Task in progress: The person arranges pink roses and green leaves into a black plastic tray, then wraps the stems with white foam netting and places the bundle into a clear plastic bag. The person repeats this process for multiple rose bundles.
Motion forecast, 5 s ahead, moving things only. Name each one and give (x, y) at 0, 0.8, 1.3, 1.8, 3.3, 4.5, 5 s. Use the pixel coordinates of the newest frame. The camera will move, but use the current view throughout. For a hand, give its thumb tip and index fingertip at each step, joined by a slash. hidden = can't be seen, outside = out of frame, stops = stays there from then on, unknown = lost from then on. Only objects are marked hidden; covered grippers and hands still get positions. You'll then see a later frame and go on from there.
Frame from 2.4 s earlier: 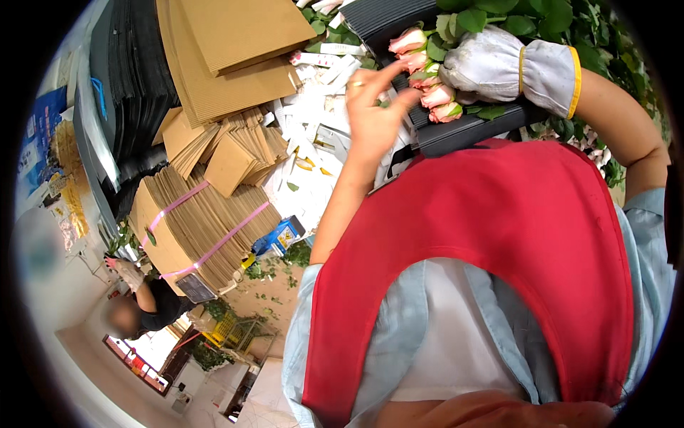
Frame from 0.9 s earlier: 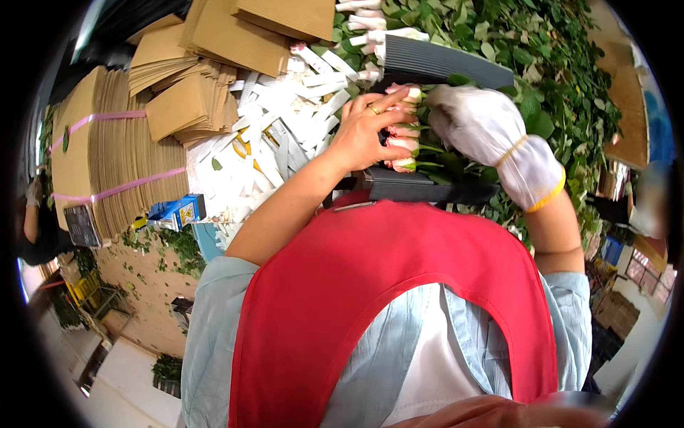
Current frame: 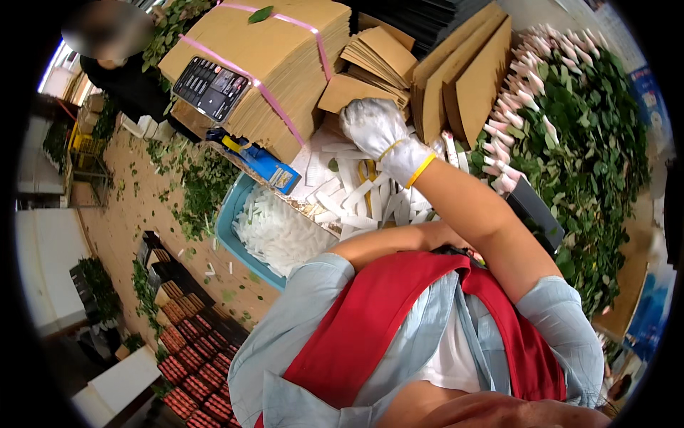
bunch of pink roses: hidden (480, 242) (476, 227) hidden hidden hidden hidden
black corrugated wrapper with clear film: (529, 219) (529, 219) (529, 219) (529, 219) (528, 260) (511, 246) (524, 231)
small brown cardboard piece: (347, 94) (526, 272) (491, 241) (494, 239) hidden hidden hidden
small brown cardboard piece: hidden (485, 209) (406, 169) (380, 188) stops
silver plier stapler: (413, 198) (413, 198) (413, 198) (413, 198) hidden (398, 199) (463, 220)
left hand: (477, 252)/(487, 242) (476, 243)/(484, 233) (439, 200)/(447, 201) (471, 260)/(504, 231) (483, 244)/(503, 231) (397, 213)/(409, 202) (445, 234)/(467, 206)
right hand: (358, 117)/(362, 117) (536, 276)/(532, 266) (506, 254)/(509, 257) (508, 252)/(515, 236) (547, 295)/(556, 281) (497, 219)/(505, 213) (498, 225)/(507, 210)

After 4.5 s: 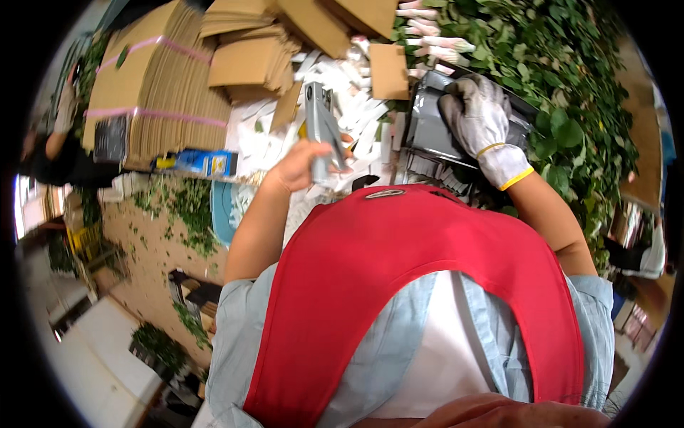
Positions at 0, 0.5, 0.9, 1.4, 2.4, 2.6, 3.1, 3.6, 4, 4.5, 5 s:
small brown cardboard piece: (286, 107) (286, 107) (286, 107) (286, 107) (286, 107) (286, 107) (286, 107) (286, 107) (286, 107) (286, 107) (281, 142)
silver plier stapler: (323, 128) (410, 118) (396, 116) (392, 162) (392, 90) (397, 93) (415, 92) (511, 95) (531, 153) (562, 134) (459, 173)
left hand: (328, 144)/(342, 125) (396, 140)/(410, 100) (375, 143)/(382, 110) (364, 168)/(382, 141) (362, 80)/(387, 69) (367, 92)/(390, 80) (430, 112)/(432, 102) (490, 141)/(495, 109) (482, 136)/(502, 121) (384, 101)/(379, 80) (266, 139)/(253, 132)
right hand: (449, 100)/(455, 89) (453, 107)/(456, 84) (462, 96)/(454, 79) (467, 92)/(460, 78) (466, 105)/(456, 88) (463, 106)/(455, 87) (483, 96)/(470, 75) (518, 134)/(523, 83) (548, 177)/(540, 148) (576, 166)/(569, 135) (478, 205)/(455, 176)

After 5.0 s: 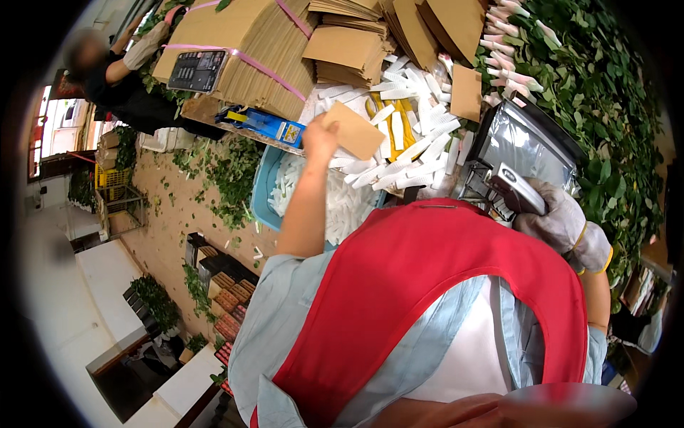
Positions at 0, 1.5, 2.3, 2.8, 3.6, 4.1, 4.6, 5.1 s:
small brown cardboard piece: (466, 92) (334, 38) (339, 41) stops
silver plier stapler: (517, 189) (551, 179) (545, 186) (550, 176) (549, 195) (543, 183) (517, 194) (515, 181)
yellow work glove: (393, 120) (393, 120) (391, 131) (338, 113) (221, 7) stops
pile of white foam net sleeves: (406, 123) (406, 123) (406, 123) (406, 123) (404, 122) (344, 161) (316, 194) (316, 194)
left hand: (341, 123)/(330, 113) (326, 42)/(324, 49) (382, 114)/(358, 103) (333, 93)/(326, 99) (466, 117)/(457, 88) (377, 176)/(383, 152) (430, 82)/(401, 56) (438, 102)/(416, 78)
right hand: (529, 219)/(513, 191) (549, 219)/(541, 188) (546, 219)/(535, 185) (549, 207)/(544, 177) (541, 234)/(536, 202) (542, 223)/(530, 194) (520, 227)/(507, 197) (518, 220)/(508, 188)

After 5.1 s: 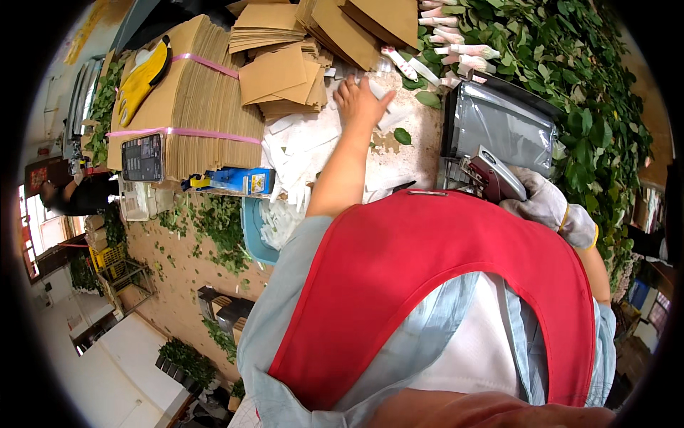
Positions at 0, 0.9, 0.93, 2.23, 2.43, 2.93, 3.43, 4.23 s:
silver plier stapler: (496, 175) (471, 182) (473, 182) (382, 139) (370, 134) stops
left hand: (394, 100)/(365, 81) (416, 177)/(422, 156) (401, 177)/(405, 156) (305, 186)/(301, 178) (268, 188)/(273, 176) (377, 155)/(387, 145) (530, 107)/(525, 103) (343, 217)/(344, 215)
right hand: (508, 210)/(489, 177) (488, 207)/(476, 184) (486, 207)/(475, 182) (245, 176)/(256, 167) (313, 187)/(327, 188) (460, 205)/(454, 197) (498, 186)/(497, 182) (413, 192)/(402, 182)

